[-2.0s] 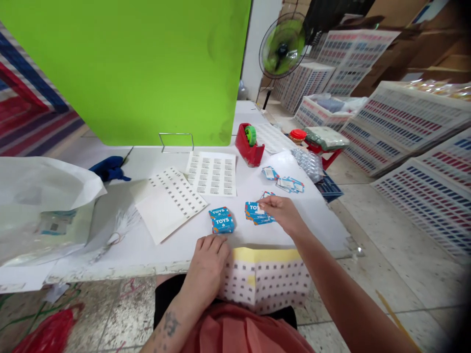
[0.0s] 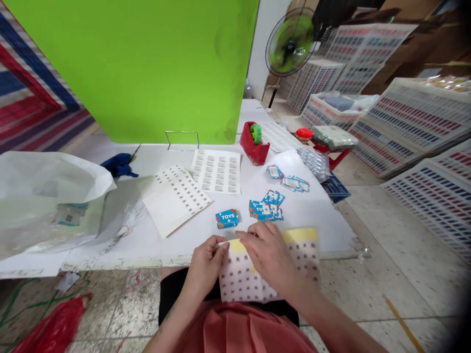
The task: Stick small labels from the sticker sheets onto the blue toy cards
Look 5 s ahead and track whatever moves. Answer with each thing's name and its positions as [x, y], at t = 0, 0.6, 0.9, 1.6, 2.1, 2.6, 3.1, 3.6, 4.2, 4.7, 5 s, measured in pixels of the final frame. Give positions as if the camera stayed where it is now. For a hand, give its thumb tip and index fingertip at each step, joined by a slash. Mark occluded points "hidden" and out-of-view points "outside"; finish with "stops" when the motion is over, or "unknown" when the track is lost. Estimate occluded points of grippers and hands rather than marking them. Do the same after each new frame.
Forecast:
yellow-backed sticker sheet: [266, 267] [274, 264] [276, 267] [288, 284] [278, 274] [271, 264] stops
blue toy card: [228, 218] [228, 218] [228, 218] [228, 218] [228, 218] [228, 218] [228, 218] [228, 218] [228, 218] [228, 214] [230, 208]
small white label: hidden hidden [228, 246] [239, 260] [246, 221] [234, 217] [233, 217] [232, 216] [232, 216] [244, 210] [251, 207]
left hand: [227, 243]/[228, 247] [230, 243]/[231, 242] [231, 246]/[232, 244] [243, 266]/[240, 253] [234, 254]/[242, 253] [231, 244]/[234, 242] [232, 244]/[234, 241] [232, 242]/[235, 237] [230, 246]/[234, 242] stops
right hand: [246, 239]/[237, 233] [241, 256]/[228, 243] [240, 250]/[233, 242] [255, 263]/[245, 260] [251, 226]/[250, 226] [234, 209]/[234, 212] [233, 210]/[233, 213] [233, 211]/[233, 213] [232, 211]/[232, 212] [231, 210]/[233, 210] [233, 205]/[236, 207]

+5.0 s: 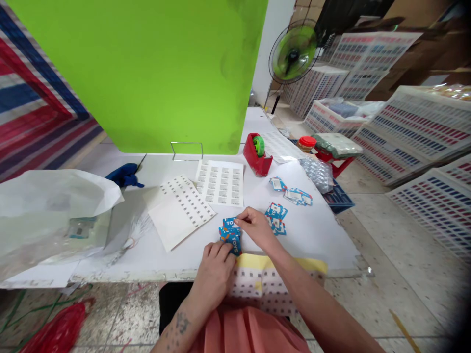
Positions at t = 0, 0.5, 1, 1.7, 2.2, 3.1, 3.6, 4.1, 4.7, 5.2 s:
yellow-backed sticker sheet: [274, 284] [274, 291] [273, 298] [264, 299] [260, 287] [270, 280] [276, 278] [277, 278] [276, 277] [263, 288]
blue toy card: [233, 224] [262, 216] [264, 223] [264, 223] [264, 223] [264, 223] [264, 223] [264, 223] [264, 223] hidden
blue toy card: [234, 242] [234, 244] [234, 244] [236, 229] [229, 231] stops
small white label: [254, 221] [265, 216] hidden hidden hidden [270, 224] [270, 224] [270, 224] [270, 224] hidden
small white label: hidden hidden hidden hidden hidden hidden hidden [226, 259] [233, 253] [235, 228]
left hand: [231, 262]/[236, 259] [237, 274]/[243, 273] [239, 285]/[242, 289] [231, 281]/[234, 289] [222, 266]/[225, 277] [225, 258]/[229, 260] [229, 260]/[236, 258] [233, 266]/[236, 257] [234, 262]/[237, 257] [231, 260]/[237, 259]
right hand: [236, 220]/[238, 221] [265, 213]/[262, 212] [252, 232]/[256, 231] [241, 229]/[236, 230] [241, 225]/[237, 222] [240, 256]/[232, 250] [235, 260]/[226, 252] [232, 258]/[227, 251] [240, 251]/[235, 251] [236, 223]/[236, 227]

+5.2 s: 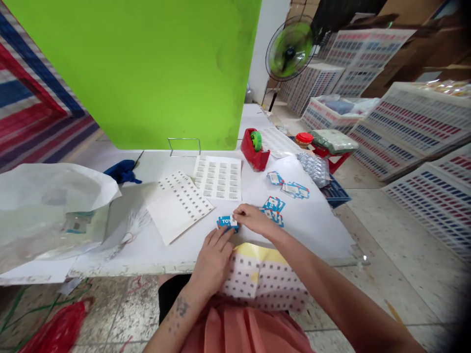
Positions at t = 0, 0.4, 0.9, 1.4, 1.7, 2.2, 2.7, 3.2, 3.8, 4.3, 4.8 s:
yellow-backed sticker sheet: [262, 277] [263, 275] [263, 275] [262, 275] [264, 279] [268, 281] [248, 267] [248, 272] [238, 264] [234, 264] [244, 292]
blue toy card: [229, 222] [229, 222] [229, 222] [229, 222] [230, 219] [255, 212] [260, 215] stops
small white label: [233, 221] [233, 221] [232, 221] [233, 222] [234, 218] [259, 212] [263, 216] stops
left hand: [229, 252]/[236, 251] [229, 247]/[235, 244] [229, 247]/[235, 242] [231, 249]/[235, 244] [231, 258]/[237, 254] [230, 258]/[236, 260] [207, 244]/[210, 249] [196, 250]/[196, 253] [201, 259]/[202, 247] [192, 258]/[196, 253] [183, 287]/[186, 268]
right hand: [235, 216]/[235, 220] [233, 217]/[235, 222] [233, 216]/[234, 220] [234, 217]/[235, 218] [234, 216]/[236, 216] [258, 211]/[256, 208] [290, 231]/[279, 225] [281, 239]/[277, 230] [275, 246]/[268, 239] [276, 250]/[270, 240] [290, 263]/[278, 249]

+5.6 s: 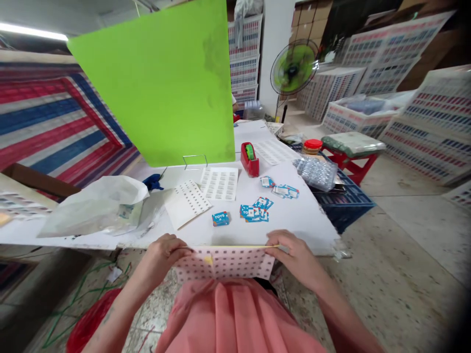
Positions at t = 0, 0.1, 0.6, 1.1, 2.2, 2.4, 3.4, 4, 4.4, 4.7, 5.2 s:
yellow-backed sticker sheet: [224, 263] [217, 269] [202, 251] [197, 249] [200, 247] [200, 247] [201, 246] [202, 247] [200, 247] [200, 248] [200, 244]
blue toy card: [221, 218] [221, 218] [221, 218] [221, 218] [221, 218] [221, 218] [220, 214] [222, 211] [222, 213] [222, 208] [246, 207]
small white label: hidden hidden hidden [227, 229] [221, 212] [221, 213] [221, 211] [223, 209] [223, 211] [228, 210] [237, 208]
left hand: [187, 249]/[186, 255] [182, 249]/[181, 252] [221, 240]/[221, 245] [217, 235]/[218, 239] [218, 236]/[223, 235] [219, 236]/[223, 235] [220, 237]/[223, 236] [221, 241]/[223, 241] [219, 237]/[223, 237] [218, 238]/[222, 233] [218, 232]/[220, 235]
right hand: [266, 247]/[267, 251] [257, 249]/[259, 255] [235, 237]/[235, 240] [234, 231]/[229, 229] [225, 211]/[223, 213] [224, 212]/[223, 215] [224, 212]/[223, 213] [223, 213]/[225, 212] [224, 215]/[223, 212] [224, 208]/[224, 209] [249, 208]/[247, 208]

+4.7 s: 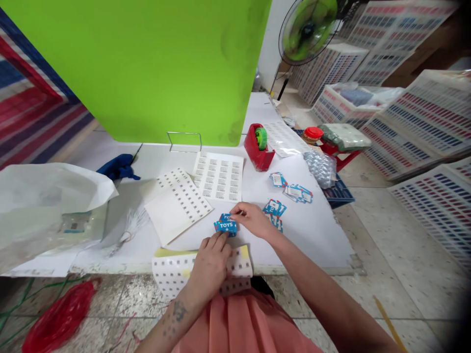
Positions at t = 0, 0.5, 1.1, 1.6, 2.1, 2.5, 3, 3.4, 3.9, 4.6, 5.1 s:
blue toy card: [231, 218] [260, 216] [265, 219] hidden hidden hidden hidden hidden hidden hidden hidden
blue toy card: [227, 227] [226, 227] [226, 227] [226, 227] [226, 227] [226, 227] [226, 227] [228, 224] [248, 220] [260, 215] [260, 215]
small white label: [241, 222] [254, 222] [270, 221] hidden hidden hidden hidden hidden hidden hidden hidden
small white label: hidden hidden [231, 243] [233, 225] [231, 225] [231, 225] [231, 224] [233, 224] [252, 219] [265, 217] [265, 217]
left hand: [226, 257]/[230, 250] [226, 250]/[229, 255] [219, 245]/[223, 251] [223, 255]/[231, 247] [227, 253]/[232, 246] [227, 251]/[232, 246] [229, 249]/[231, 246] [228, 258]/[232, 256] [229, 258]/[230, 260] [222, 247]/[221, 243] [216, 241]/[217, 251]
right hand: [233, 216]/[232, 216] [264, 218]/[260, 216] [241, 248]/[233, 247] [237, 220]/[235, 223] [233, 220]/[233, 223] [233, 219]/[233, 223] [233, 220]/[232, 223] [232, 222]/[234, 222] [250, 219]/[248, 213] [240, 241]/[233, 238] [238, 249]/[227, 244]

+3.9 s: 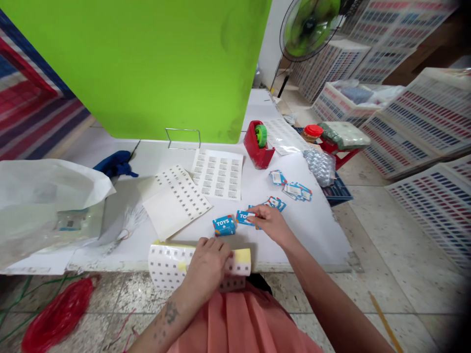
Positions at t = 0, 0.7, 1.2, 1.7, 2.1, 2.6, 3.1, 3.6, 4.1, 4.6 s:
blue toy card: [247, 218] [259, 213] [259, 213] hidden hidden hidden hidden hidden hidden hidden
blue toy card: [224, 226] [224, 226] [224, 226] [224, 226] [224, 226] [224, 226] [224, 226] [224, 226] [225, 219] [226, 216]
small white label: [251, 217] [264, 215] [264, 215] hidden hidden hidden hidden hidden hidden hidden
small white label: hidden hidden [227, 238] [232, 226] [228, 222] [227, 222] [228, 222] [228, 224] [229, 219] [230, 216]
left hand: [227, 256]/[229, 258] [221, 245]/[220, 241] [214, 239]/[216, 249] [220, 246]/[223, 246] [224, 249]/[228, 242] [225, 249]/[229, 243] [225, 248]/[229, 242] [227, 253]/[230, 247] [225, 257]/[228, 255] [222, 251]/[226, 247]
right hand: [249, 217]/[247, 211] [239, 239]/[231, 236] [237, 247]/[226, 242] [235, 220]/[233, 222] [229, 217]/[229, 220] [228, 217]/[228, 219] [228, 216]/[228, 219] [230, 220]/[228, 220] [228, 218]/[230, 218] [229, 216]/[231, 216]

